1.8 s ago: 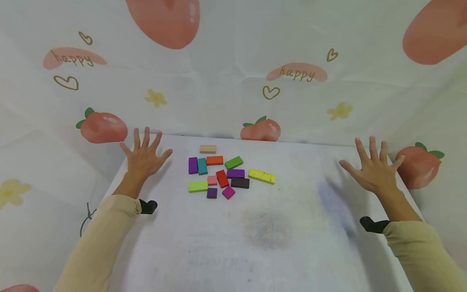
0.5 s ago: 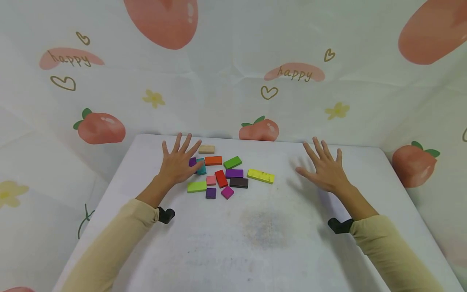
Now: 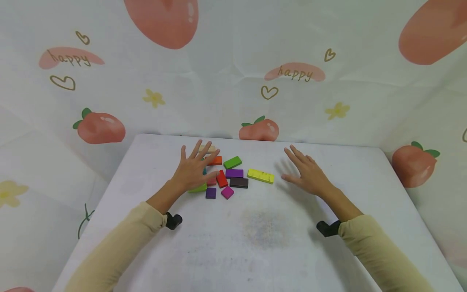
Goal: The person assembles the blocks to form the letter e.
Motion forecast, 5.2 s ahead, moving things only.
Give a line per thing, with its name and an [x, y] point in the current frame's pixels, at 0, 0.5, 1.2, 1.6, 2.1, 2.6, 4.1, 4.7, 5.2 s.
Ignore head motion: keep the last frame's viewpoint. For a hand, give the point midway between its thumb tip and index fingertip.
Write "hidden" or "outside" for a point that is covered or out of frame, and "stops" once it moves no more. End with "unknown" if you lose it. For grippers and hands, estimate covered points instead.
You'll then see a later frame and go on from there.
long yellow block: [260, 176] [260, 176] [260, 176] [260, 176] [266, 180] [276, 184] [283, 187] stops
dark brown block: [239, 182] [239, 182] [239, 182] [239, 182] [239, 182] [241, 183] [260, 185] stops
right hand: [283, 164] [272, 172] [261, 180] [264, 180] [272, 182] [281, 186] [289, 189] stops

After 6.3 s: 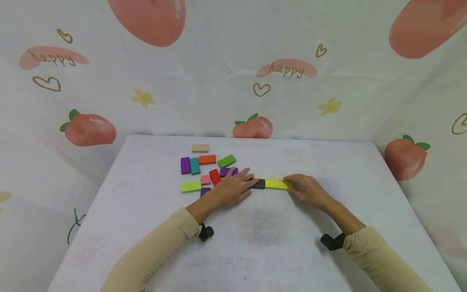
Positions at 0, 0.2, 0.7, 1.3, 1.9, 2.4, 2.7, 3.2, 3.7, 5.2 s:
purple rectangular block: [229, 172] [229, 172] [229, 172] [229, 172] [229, 172] [229, 172] [229, 172] [229, 172] [233, 172] [258, 164]
right hand: [286, 187] [286, 187] [286, 187] [285, 185] [288, 192] [288, 193] [287, 193] [287, 195] stops

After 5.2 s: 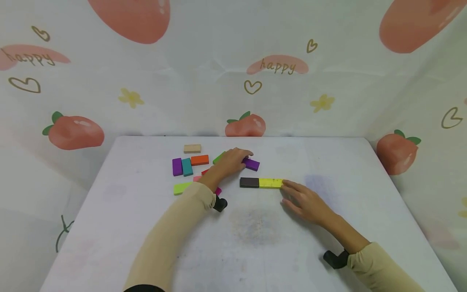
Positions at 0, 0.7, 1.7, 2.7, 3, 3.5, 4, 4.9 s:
purple rectangular block: [251, 164] [263, 165] [275, 167] [279, 168] [281, 168] stops
left hand: [247, 160] [260, 160] [274, 161] [278, 164] [280, 165] [283, 166] [284, 166] [231, 154]

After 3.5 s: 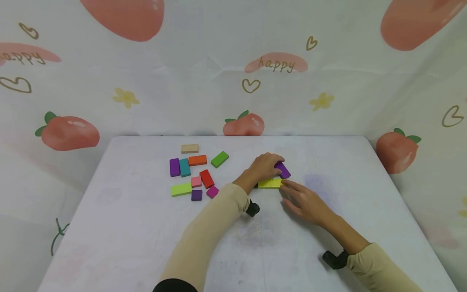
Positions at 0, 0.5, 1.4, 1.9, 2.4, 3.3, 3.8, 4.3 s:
grass green block: [220, 159] [220, 159] [220, 159] [220, 159] [222, 160] [226, 160] [233, 159] [244, 159]
left hand: [282, 166] [283, 166] [229, 154] [216, 159] [220, 158] [222, 154] [228, 153] [239, 152]

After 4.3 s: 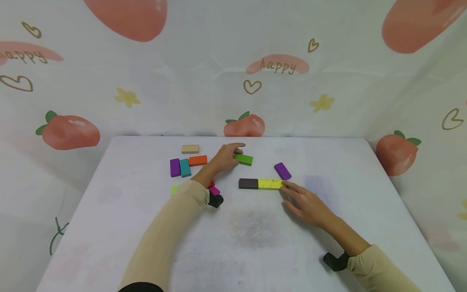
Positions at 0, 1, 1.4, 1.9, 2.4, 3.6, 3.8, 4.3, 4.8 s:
grass green block: [244, 160] [262, 158] [265, 158] [268, 158] stops
orange block: [198, 161] [198, 161] [198, 161] [198, 161] [198, 161] [198, 161] [198, 161] [202, 160] [221, 157]
left hand: [239, 153] [257, 152] [260, 152] [264, 152] [265, 153] [202, 153] [197, 157] [198, 157] [216, 155]

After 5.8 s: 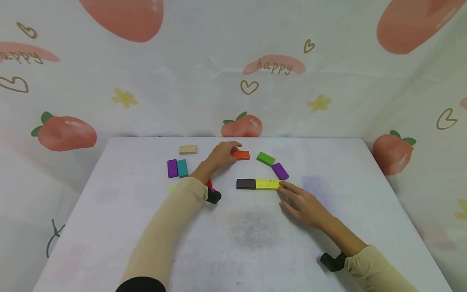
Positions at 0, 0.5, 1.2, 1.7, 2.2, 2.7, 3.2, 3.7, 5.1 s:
beige wooden block: [188, 149] [188, 149] [188, 149] [188, 149] [188, 149] [192, 151] [208, 156] [216, 158] [228, 162]
left hand: [237, 153] [241, 153] [244, 153] [227, 148] [183, 145] [187, 147] [203, 154] [212, 156] [225, 162]

